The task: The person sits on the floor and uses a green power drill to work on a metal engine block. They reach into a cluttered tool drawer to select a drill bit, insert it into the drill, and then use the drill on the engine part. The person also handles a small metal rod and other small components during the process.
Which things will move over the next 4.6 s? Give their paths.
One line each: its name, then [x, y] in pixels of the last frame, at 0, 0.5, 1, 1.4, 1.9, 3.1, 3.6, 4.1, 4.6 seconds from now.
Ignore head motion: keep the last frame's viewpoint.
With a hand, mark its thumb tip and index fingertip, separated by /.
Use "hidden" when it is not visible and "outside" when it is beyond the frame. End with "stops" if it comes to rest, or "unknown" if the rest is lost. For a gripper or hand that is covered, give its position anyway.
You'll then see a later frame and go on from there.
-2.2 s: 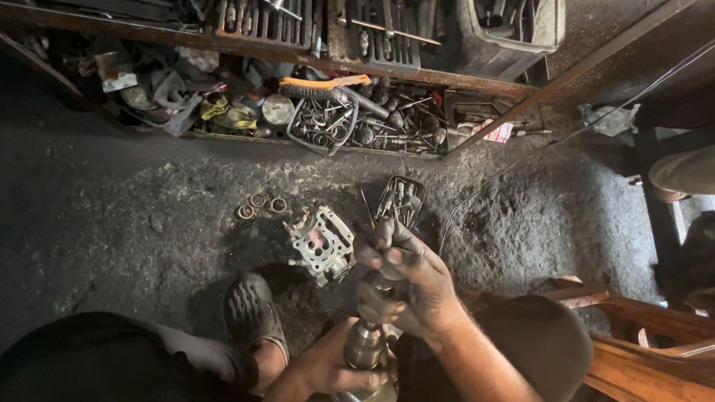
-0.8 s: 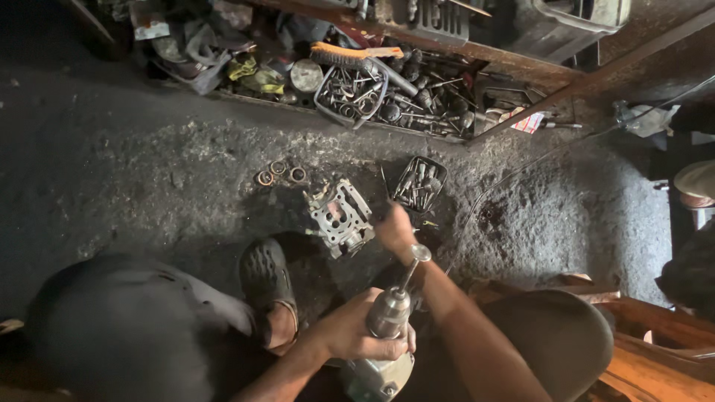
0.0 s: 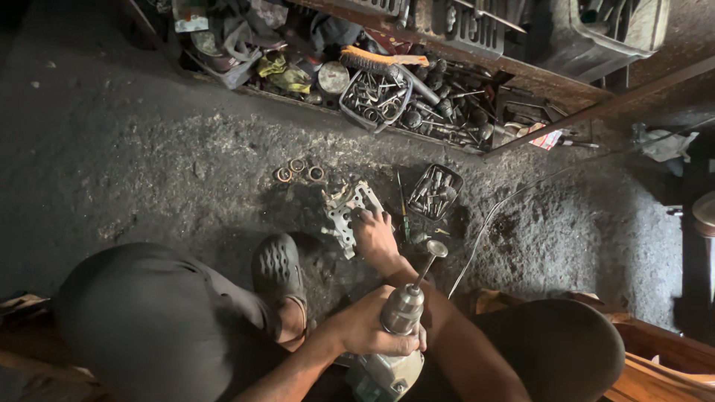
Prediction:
steel engine valve: [430, 260] [418, 254] [419, 253] [416, 257] [418, 254] [414, 249] [413, 250] stops
small piece of sandpaper: [366, 218] [465, 242] [446, 229] [430, 235] [437, 234] [429, 227] [430, 228] [428, 229] [427, 236]
left hand: [413, 347]/[411, 339] [412, 344]/[415, 336] [414, 337]/[417, 327] [412, 338]/[416, 330] [415, 340]/[418, 330] [408, 328]/[412, 322] stops
right hand: [358, 235]/[353, 216] [461, 250]/[458, 228] [437, 245]/[444, 218] [434, 247]/[435, 224] [450, 244]/[438, 224] [443, 243]/[426, 217] [450, 242]/[433, 219] [452, 247]/[426, 224] [433, 239]/[427, 231]

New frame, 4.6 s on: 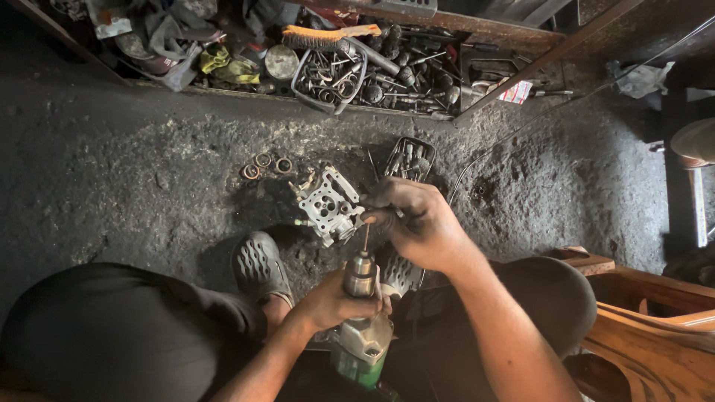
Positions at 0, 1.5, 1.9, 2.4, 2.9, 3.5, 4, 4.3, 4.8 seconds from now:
small piece of sandpaper: [378, 214] [368, 228] [363, 233] [365, 224] [379, 207] [375, 204] [378, 206] [364, 219] [379, 205]
left hand: [379, 308]/[383, 297] [379, 312]/[385, 291] [380, 311]/[381, 293] [375, 309]/[377, 297] [380, 302]/[381, 293] [378, 303]/[377, 297] [378, 301]/[381, 288] [380, 300]/[382, 291] [379, 301]/[384, 283]
right hand: [386, 216]/[375, 209] [366, 219]/[358, 216] [362, 227]/[366, 229] [365, 210]/[365, 214] [386, 211]/[380, 189] [400, 216]/[370, 193] [387, 212]/[376, 197] [374, 215]/[368, 205] [381, 204]/[382, 195]

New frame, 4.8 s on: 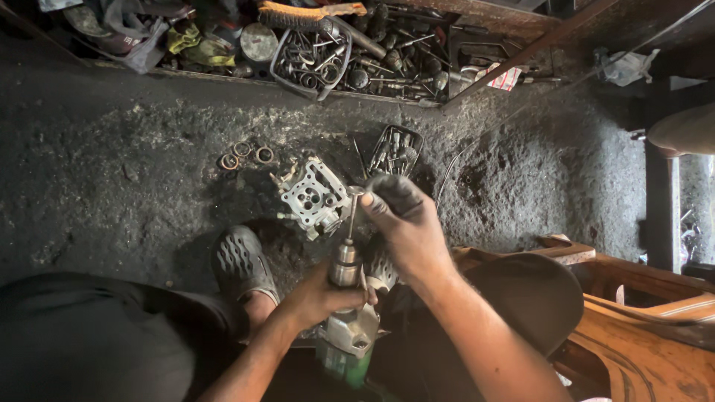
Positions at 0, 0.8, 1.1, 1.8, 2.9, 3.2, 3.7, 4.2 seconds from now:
small piece of sandpaper: [363, 199] [368, 210] [366, 204] [347, 206] [347, 206] [358, 196] stops
left hand: [364, 297]/[369, 277] [363, 296]/[366, 290] [363, 296]/[366, 291] [363, 296]/[368, 292] [363, 296]/[367, 288] [365, 296]/[371, 280] [365, 297]/[371, 291] [366, 296]/[370, 289]
right hand: [364, 198]/[366, 187] [366, 215]/[373, 207] [366, 213]/[362, 199] [377, 206]/[357, 198] [356, 200]/[349, 192] [363, 203]/[356, 183] [356, 206]/[354, 185] [353, 202]/[356, 188]

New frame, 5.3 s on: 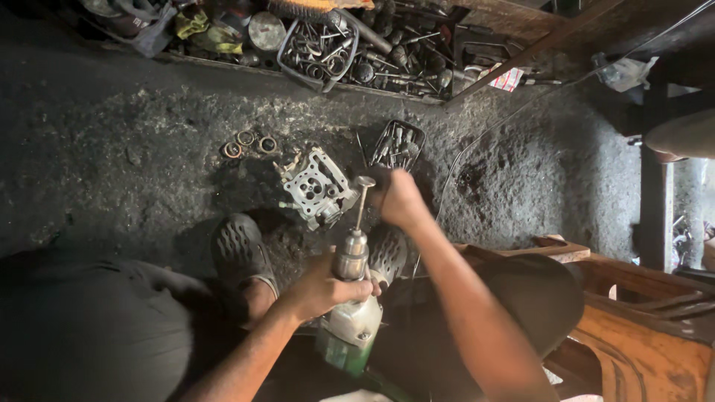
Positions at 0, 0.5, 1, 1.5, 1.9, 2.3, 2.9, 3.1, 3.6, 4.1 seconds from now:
green power drill: [352, 320] [346, 322] [332, 310] [329, 316] [318, 319] [319, 320] [320, 321] [321, 321] [321, 305] [272, 193]
steel engine valve: [362, 201] [357, 200] [327, 183] [328, 180] [311, 194] [313, 200] [316, 209] [315, 207] [313, 186] [167, 22]
small piece of sandpaper: [378, 200] [353, 206] hidden hidden hidden hidden hidden hidden hidden hidden
left hand: [369, 288]/[369, 285] [365, 290]/[367, 288] [345, 250]/[343, 256] [346, 244]/[340, 250] [330, 237]/[329, 241] [338, 253]/[335, 254] [349, 268]/[336, 267] [349, 266]/[336, 268] [341, 232]/[335, 233] [246, 78]/[237, 91]
right hand: [364, 184]/[362, 186] [354, 228]/[355, 217] [384, 374]/[368, 353] [328, 312]/[334, 267] [316, 348]/[313, 281] [315, 347]/[304, 278] [317, 353]/[302, 291] [316, 352]/[302, 294] [314, 322]/[309, 265] [307, 265]/[315, 167]

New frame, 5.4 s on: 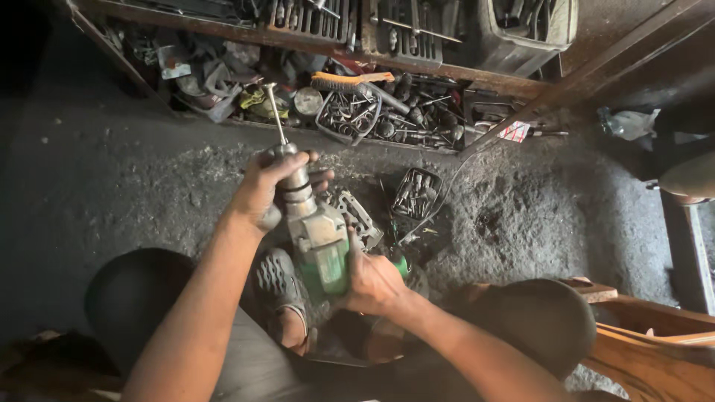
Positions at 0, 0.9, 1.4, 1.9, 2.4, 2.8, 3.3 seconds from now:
green power drill: [318, 240] [344, 270] [351, 322] [356, 320] [354, 328] [357, 322] [361, 327]
steel engine valve: [275, 111] [244, 93] [377, 232] [383, 246] [386, 245] [371, 239] [311, 220]
left hand: [299, 155]/[306, 157] [273, 115]/[279, 129] [369, 246]/[384, 236] [382, 265]/[390, 251] [388, 276]/[389, 253] [366, 233]/[372, 215] [323, 223]/[318, 220]
right hand: [333, 302]/[356, 223] [372, 338]/[371, 263] [355, 357]/[371, 344] [354, 352]/[364, 335] [354, 363]/[365, 336] [356, 361]/[380, 327] [358, 369]/[378, 347]

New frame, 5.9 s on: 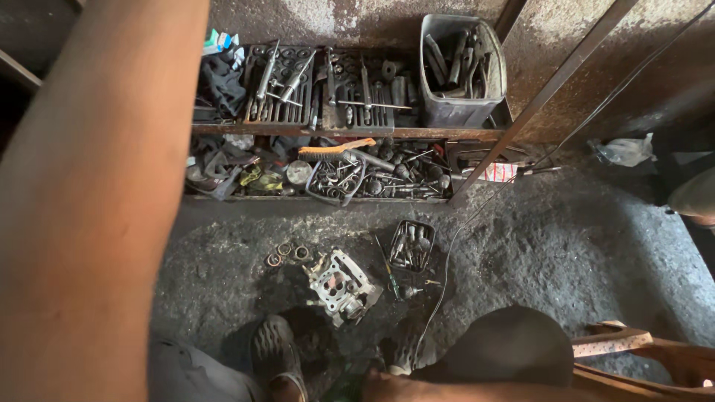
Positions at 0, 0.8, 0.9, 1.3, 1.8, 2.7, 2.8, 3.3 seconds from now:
green power drill: hidden [334, 344] [336, 336] [337, 336] [342, 321] [343, 310] stops
steel engine valve: hidden [251, 225] [251, 222] [235, 223] [250, 173] [227, 113] [223, 115] [228, 121]
left hand: outside [244, 229]/[253, 221] [243, 227]/[251, 219] [225, 224]/[239, 221] [245, 172]/[248, 175] [234, 114]/[219, 116] [235, 117]/[220, 120] [227, 118]/[222, 118]
right hand: outside/[378, 362] outside/[371, 335] outside/[369, 328] [397, 388]/[377, 341] [392, 386]/[375, 322] [379, 387]/[377, 309] stops

